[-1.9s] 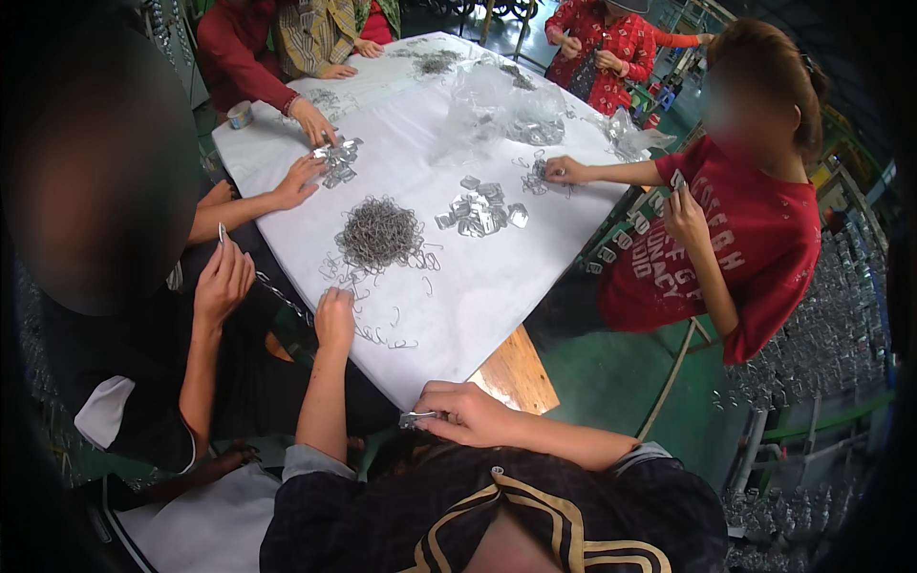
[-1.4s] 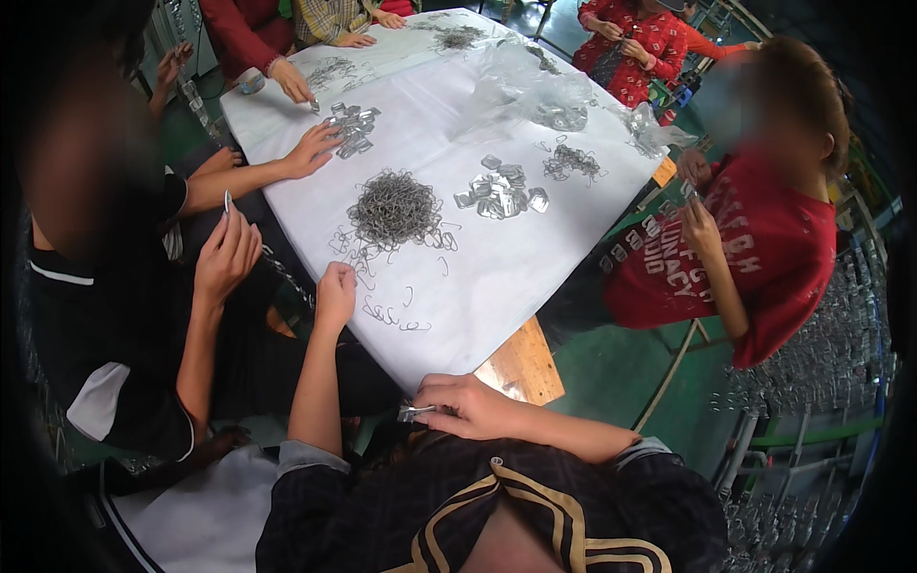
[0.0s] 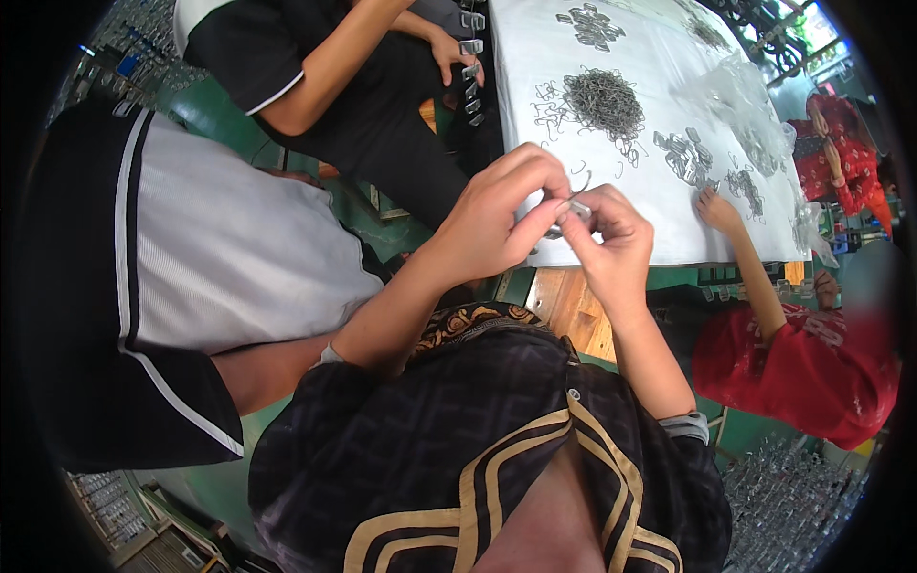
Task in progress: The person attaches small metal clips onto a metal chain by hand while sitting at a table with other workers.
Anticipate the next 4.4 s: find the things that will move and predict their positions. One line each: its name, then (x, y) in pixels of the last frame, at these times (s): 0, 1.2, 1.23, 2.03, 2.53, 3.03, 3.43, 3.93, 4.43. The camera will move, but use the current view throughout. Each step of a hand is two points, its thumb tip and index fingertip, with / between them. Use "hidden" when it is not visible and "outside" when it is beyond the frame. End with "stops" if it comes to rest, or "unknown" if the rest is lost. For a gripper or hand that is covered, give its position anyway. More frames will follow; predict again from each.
long chain of metal clips and hooks: (566, 218) (587, 241) (585, 241) (567, 242) (548, 242) (538, 218) (536, 223) (561, 222) (558, 216)
small metal clip: hidden hidden hidden hidden hidden (696, 189) (680, 186) (579, 209) (572, 214)
left hand: (554, 211)/(556, 196) (507, 288)/(518, 255) (507, 288)/(517, 254) (559, 264)/(563, 221) (532, 240)/(534, 237) (522, 221)/(518, 216) (525, 219)/(528, 215) (549, 226)/(551, 221) (532, 161)/(534, 158)
right hand: (556, 213)/(563, 205) (633, 223)/(641, 211) (630, 224)/(638, 213) (567, 243)/(570, 230) (641, 187)/(644, 181) (688, 182)/(700, 186) (673, 189)/(680, 185) (578, 223)/(579, 177) (572, 225)/(577, 181)

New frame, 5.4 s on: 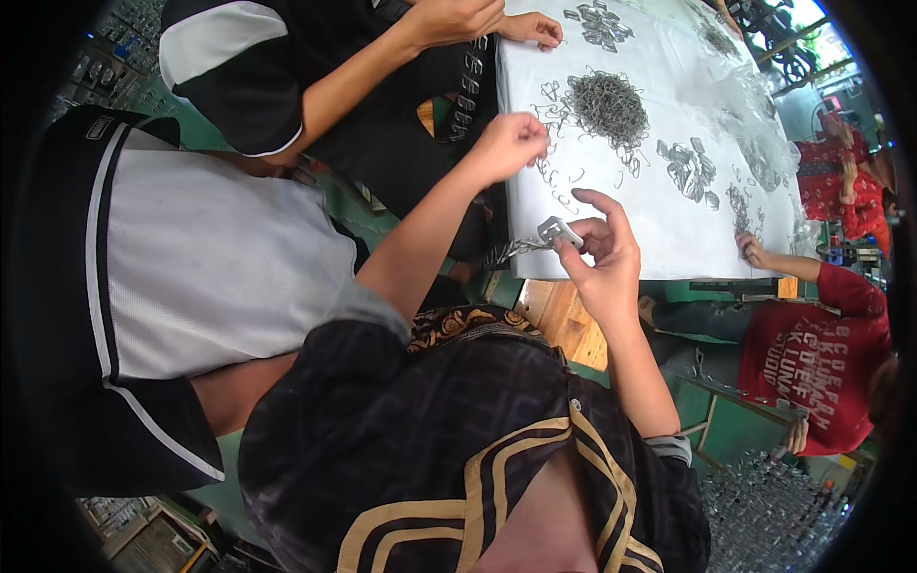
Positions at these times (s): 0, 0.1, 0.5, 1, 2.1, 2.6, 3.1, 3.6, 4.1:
long chain of metal clips and hooks: (537, 241) (537, 241) (528, 239) (505, 241) (514, 274) (485, 253) (412, 228) (309, 193) (317, 209)
small metal clip: (559, 233) (558, 234) (541, 239) hidden hidden hidden hidden hidden hidden
left hand: (548, 145)/(544, 146) (544, 178)/(540, 176) (519, 235)/(518, 230) (506, 247)/(510, 245) (518, 260)/(513, 256) (475, 231)/(476, 225) (319, 151)/(324, 130) unknown
right hand: (560, 242)/(573, 196) (559, 242)/(574, 197) (540, 250)/(554, 197) (533, 261)/(551, 215) (572, 275)/(600, 234) (616, 288)/(629, 275) (602, 304)/(613, 294) (570, 346)/(590, 325) (556, 344)/(580, 321)

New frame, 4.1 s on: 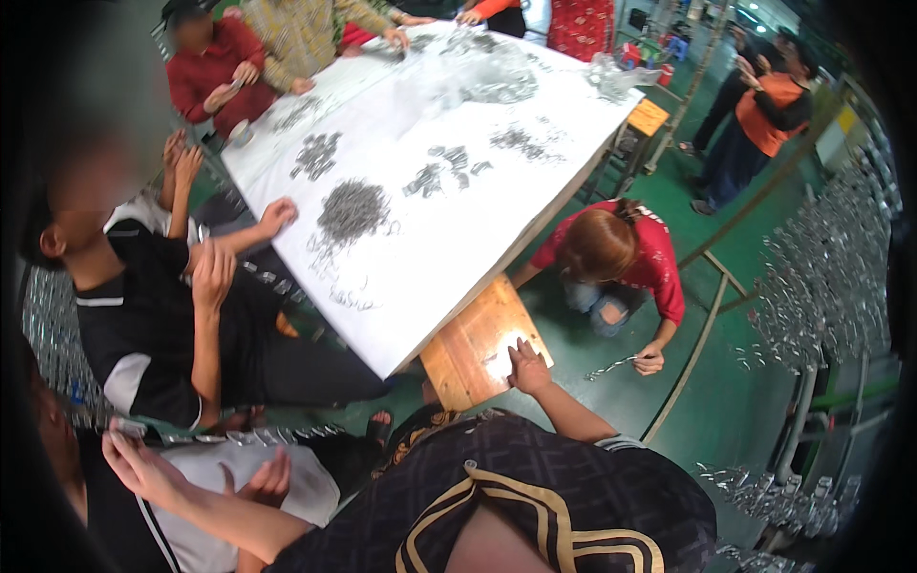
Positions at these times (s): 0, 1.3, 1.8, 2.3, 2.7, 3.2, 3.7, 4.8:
long chain of metal clips and hooks: (244, 435) (234, 445) (229, 438) (215, 434) (226, 445) stops
left hand: (113, 440)/(108, 428) (138, 454)/(124, 442) (134, 448)/(121, 440) (140, 446)/(120, 444) (252, 353)/(241, 347) (325, 268)/(328, 272) (331, 269)/(329, 269) (413, 257)/(410, 255)

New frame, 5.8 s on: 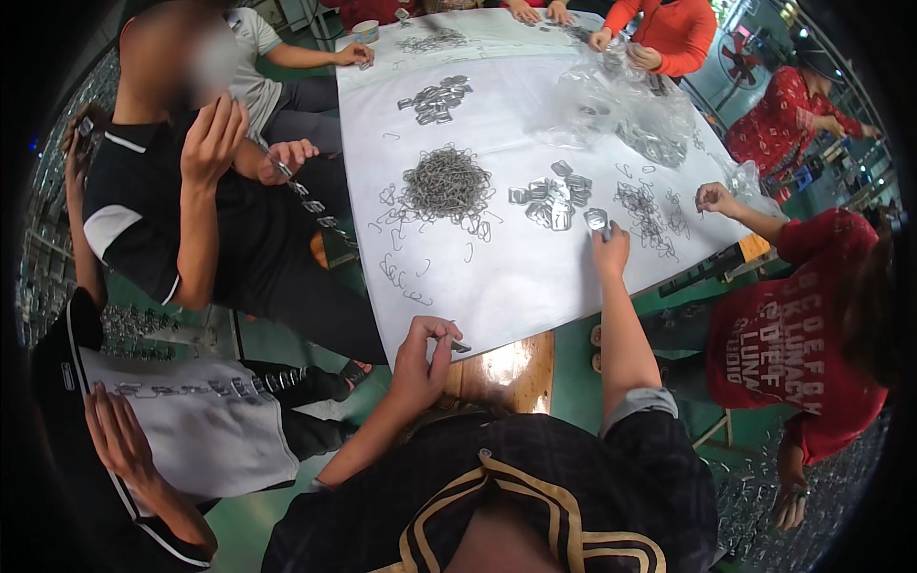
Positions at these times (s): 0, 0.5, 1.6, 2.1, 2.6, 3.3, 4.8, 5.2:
short chain of metal clips and hooks: (458, 345) (462, 343) (479, 283) (506, 288) (508, 285) (481, 285) (480, 337) (479, 343)
small metal clip: (596, 219) (581, 226) (483, 277) (518, 270) (519, 267) (489, 274) hidden hidden
small metal clip: hidden hidden (590, 221) (590, 221) (590, 221) (590, 221) (606, 213) (611, 212)
left hand: (446, 338)/(442, 335) (451, 333)/(447, 329) (474, 302)/(468, 294) (403, 233)/(406, 237) (404, 236)/(403, 235) (448, 266)/(451, 265) (472, 329)/(471, 323) (472, 331)/(469, 326)
right hand: (594, 233)/(610, 222) (564, 233)/(572, 221) (484, 278)/(494, 275) (522, 280)/(534, 272) (526, 275)/(535, 270) (497, 282)/(508, 275) (594, 213)/(609, 207) (598, 210)/(607, 200)

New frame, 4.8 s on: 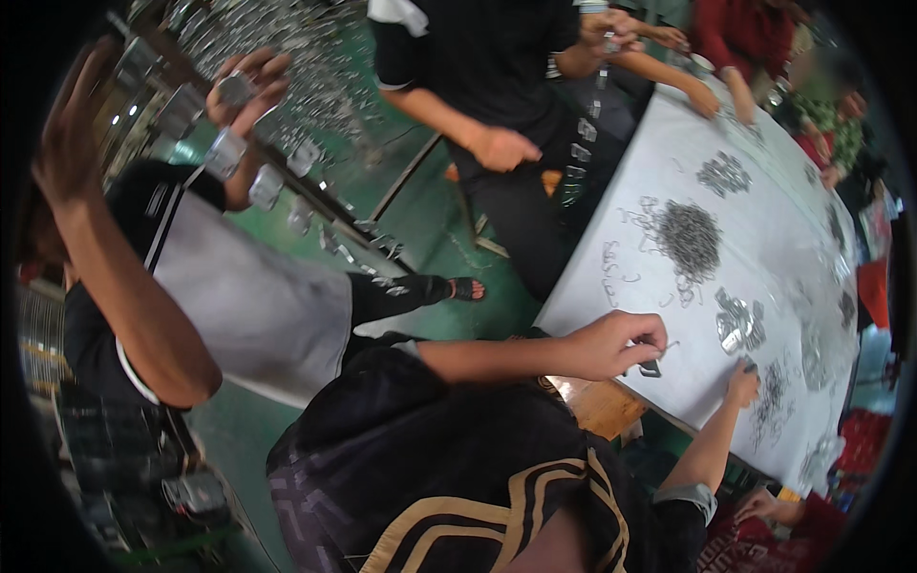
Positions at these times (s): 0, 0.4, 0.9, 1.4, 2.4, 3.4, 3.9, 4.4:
short chain of metal clips and hooks: (652, 365) (645, 368) (647, 370) (649, 347) (668, 346) (718, 385) (711, 381) (696, 359)
small metal clip: (751, 368) (756, 372) (756, 350) (695, 323) (721, 342) (764, 419) (757, 390) (746, 365)
left hand: (653, 354)/(655, 350) (650, 356)/(650, 350) (651, 358)/(652, 352) (651, 337)/(653, 332) (652, 341)/(654, 337) (636, 228)/(633, 230) (638, 259)/(633, 256) (701, 345)/(699, 338)
right hand: (741, 360)/(752, 367) (747, 361)/(757, 361) (748, 350)/(762, 340) (682, 323)/(698, 314) (684, 349)/(715, 318) (708, 390)/(745, 371) (712, 383)/(749, 370) (699, 363)/(735, 346)

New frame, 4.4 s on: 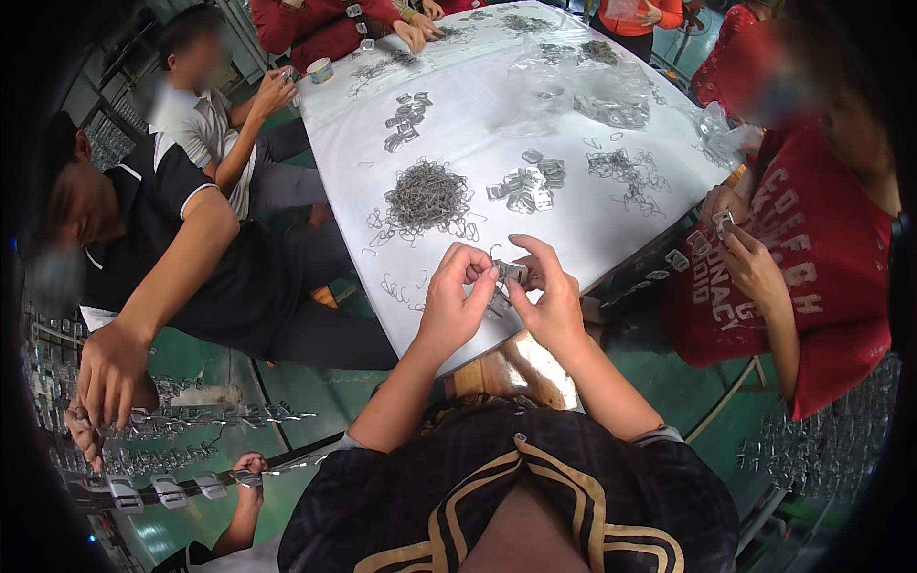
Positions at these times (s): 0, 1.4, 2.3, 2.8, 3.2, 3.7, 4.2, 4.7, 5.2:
short chain of metal clips and hooks: (503, 285) (478, 307) (502, 317) (513, 295) (509, 268) (512, 264) (560, 239) (550, 236) (532, 276)
small metal clip: hidden (541, 255) (780, 65) (550, 211) (512, 246) (528, 232) (574, 217) (565, 218) (538, 244)
left hand: (493, 273)/(487, 271) (466, 295)/(464, 293) (481, 302)/(480, 299) (500, 286)/(497, 281) (501, 282)/(494, 277) (416, 232)/(417, 226) (373, 231)/(371, 234) (513, 224)/(510, 217) (518, 229)/(514, 223)
right hand: (511, 281)/(514, 239) (530, 272)/(543, 239) (757, 45)/(789, 52) (550, 219)/(552, 189) (514, 256)/(514, 231) (532, 244)/(534, 221) (577, 228)/(581, 204) (570, 229)/(583, 193) (545, 250)/(553, 209)

